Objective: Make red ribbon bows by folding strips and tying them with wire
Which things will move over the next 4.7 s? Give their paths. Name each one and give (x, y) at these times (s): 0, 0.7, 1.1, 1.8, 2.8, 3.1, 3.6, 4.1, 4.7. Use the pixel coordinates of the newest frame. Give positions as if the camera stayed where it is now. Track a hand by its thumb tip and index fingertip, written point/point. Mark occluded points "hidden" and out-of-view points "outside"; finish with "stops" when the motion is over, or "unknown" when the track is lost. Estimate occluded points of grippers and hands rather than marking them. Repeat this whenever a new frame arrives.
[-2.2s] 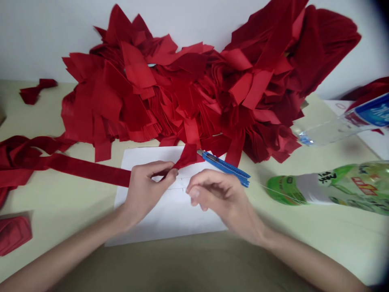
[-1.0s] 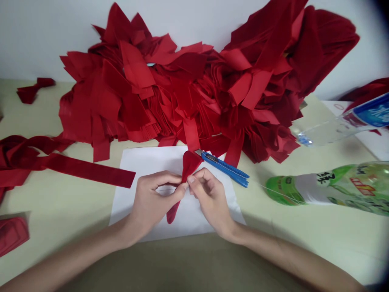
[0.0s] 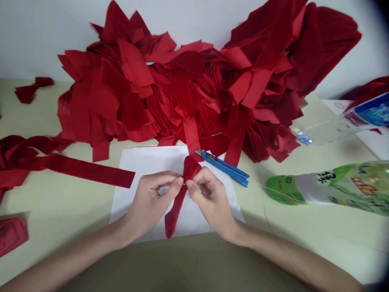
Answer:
short red velvet ribbon strip (bow): (184, 190) (182, 190) (181, 190) (177, 180) (184, 188) (180, 178) (171, 172) (187, 193) (193, 233)
thin white tying wire: (185, 183) (183, 182) (183, 181) (183, 175) (182, 194) (184, 182) (184, 172) (184, 194) (191, 206)
left hand: (182, 179)/(185, 192) (181, 179)/(178, 195) (180, 178)/(177, 195) (180, 172)/(183, 182) (178, 197)/(176, 207) (182, 177)/(183, 187) (174, 163)/(177, 174) (181, 200)/(178, 210) (186, 221)/(184, 232)
right hand: (188, 181)/(195, 189) (188, 180)/(193, 188) (185, 182)/(191, 188) (189, 174)/(191, 182) (186, 194)/(188, 199) (190, 183)/(190, 190) (195, 175)/(195, 183) (191, 189)/(194, 197) (194, 187)/(196, 193)

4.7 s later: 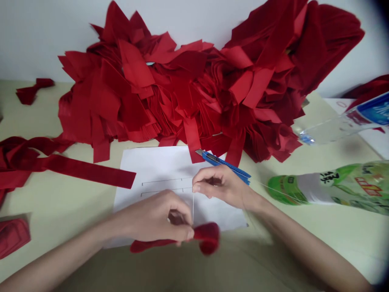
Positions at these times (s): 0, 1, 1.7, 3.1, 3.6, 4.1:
short red velvet ribbon strip (bow): (194, 234) (195, 229) (194, 200) (189, 220) (184, 194) (186, 173)
thin white tying wire: (193, 207) (190, 197) (198, 186) (188, 215) (181, 200) (185, 180)
left hand: (187, 222)/(186, 233) (186, 219)/(183, 229) (193, 204)/(192, 215) (190, 218)/(189, 233) (177, 200)/(166, 215) (176, 186)/(181, 181)
right hand: (195, 187)/(198, 193) (196, 191)/(193, 197) (205, 169)/(204, 176) (196, 209)/(197, 222) (192, 213)/(189, 212) (188, 186)/(195, 202)

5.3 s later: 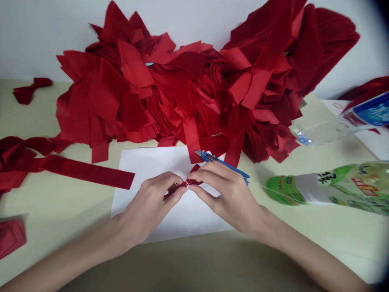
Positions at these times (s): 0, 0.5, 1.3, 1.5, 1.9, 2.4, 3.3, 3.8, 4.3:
short red velvet ribbon strip (bow): (187, 183) (187, 189) (197, 214) (198, 210) (196, 204) (195, 201) (187, 190) (181, 175) (184, 179)
thin white tying wire: (187, 186) (189, 189) (197, 211) (197, 208) (194, 201) (192, 192) (189, 189) (181, 180) (183, 182)
left hand: (184, 187)/(182, 192) (182, 193)/(181, 200) (188, 210)/(194, 215) (185, 207)/(195, 212) (183, 210)/(191, 205) (183, 208)/(188, 203) (178, 193)/(183, 194) (175, 180)/(175, 184) (180, 188)/(181, 186)
right hand: (195, 186)/(190, 182) (194, 183)/(195, 188) (196, 204)/(197, 210) (196, 196)/(196, 201) (196, 194)/(193, 201) (196, 180)/(195, 187) (196, 188)/(192, 193) (191, 194)/(185, 197) (188, 182)/(195, 187)

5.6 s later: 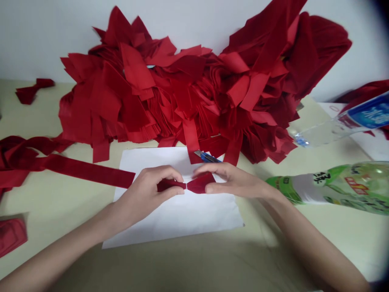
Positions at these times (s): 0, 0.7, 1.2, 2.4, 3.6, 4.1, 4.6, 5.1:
left hand: (183, 188)/(181, 187) (159, 182)/(160, 174) (154, 185)/(152, 184) (144, 184)/(143, 178) (147, 192)/(134, 202) (166, 210)/(167, 193) (179, 223)/(172, 192) (178, 222)/(175, 190)
right hand: (203, 189)/(195, 176) (213, 175)/(214, 172) (214, 176)/(215, 167) (224, 171)/(221, 162) (222, 175)/(215, 173) (212, 184)/(207, 185) (214, 183)/(209, 185) (217, 181)/(210, 182)

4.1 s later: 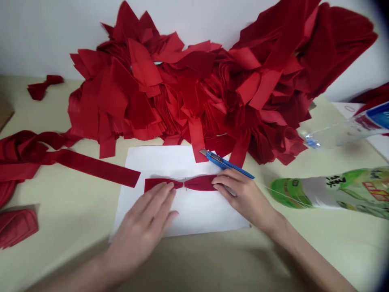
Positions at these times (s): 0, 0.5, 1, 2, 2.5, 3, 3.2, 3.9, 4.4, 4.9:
short red velvet ribbon strip (bow): (184, 184) (185, 185) (187, 184) (185, 185) (184, 184) (188, 180) (189, 179) (192, 194) (191, 175) (190, 176)
thin white tying wire: (184, 184) (185, 185) (187, 184) (185, 185) (184, 184) (188, 180) (189, 179) (191, 180) (194, 182) (190, 177)
left hand: (171, 208)/(172, 191) (183, 222)/(177, 190) (182, 220)/(180, 188) (182, 218)/(176, 189) (176, 200)/(177, 188) (183, 182)/(184, 180) (185, 179)/(186, 184) (190, 192)/(186, 199) (186, 179)/(187, 181) (183, 177)/(186, 181)
right hand: (218, 183)/(212, 185) (220, 183)/(214, 185) (222, 181)/(215, 182) (221, 184)/(215, 183) (197, 190)/(194, 178) (197, 181)/(197, 177) (198, 182)/(198, 179) (197, 192)/(195, 197) (197, 187)/(199, 194) (208, 177)/(213, 184)

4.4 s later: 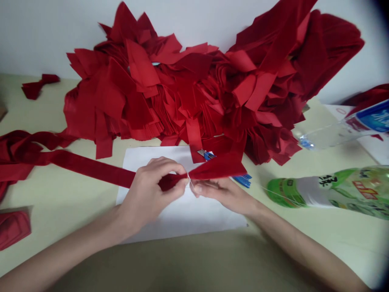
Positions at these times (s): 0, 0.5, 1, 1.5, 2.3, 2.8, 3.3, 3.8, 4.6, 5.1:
short red velvet ribbon strip (bow): (188, 175) (187, 176) (179, 164) (162, 145) (149, 176) (149, 176) (149, 155) (192, 215) (195, 219) (194, 199)
thin white tying wire: (191, 182) (187, 177) (180, 163) (213, 152) (215, 155) (221, 152) (207, 162) (200, 195) (198, 195) (196, 179)
left hand: (183, 179)/(184, 181) (180, 177)/(183, 181) (175, 167)/(175, 171) (159, 150)/(159, 152) (146, 172)/(150, 175) (146, 175)/(151, 181) (151, 161)/(158, 159) (190, 222)/(190, 226) (198, 231)/(197, 230) (189, 202)/(190, 210)
right hand: (194, 187)/(196, 194) (205, 177)/(209, 184) (218, 163)/(218, 167) (228, 152)/(230, 155) (235, 150)/(236, 151) (249, 146)/(251, 147) (221, 173)/(225, 178) (206, 183)/(211, 191) (203, 188)/(205, 195) (204, 173)/(205, 185)

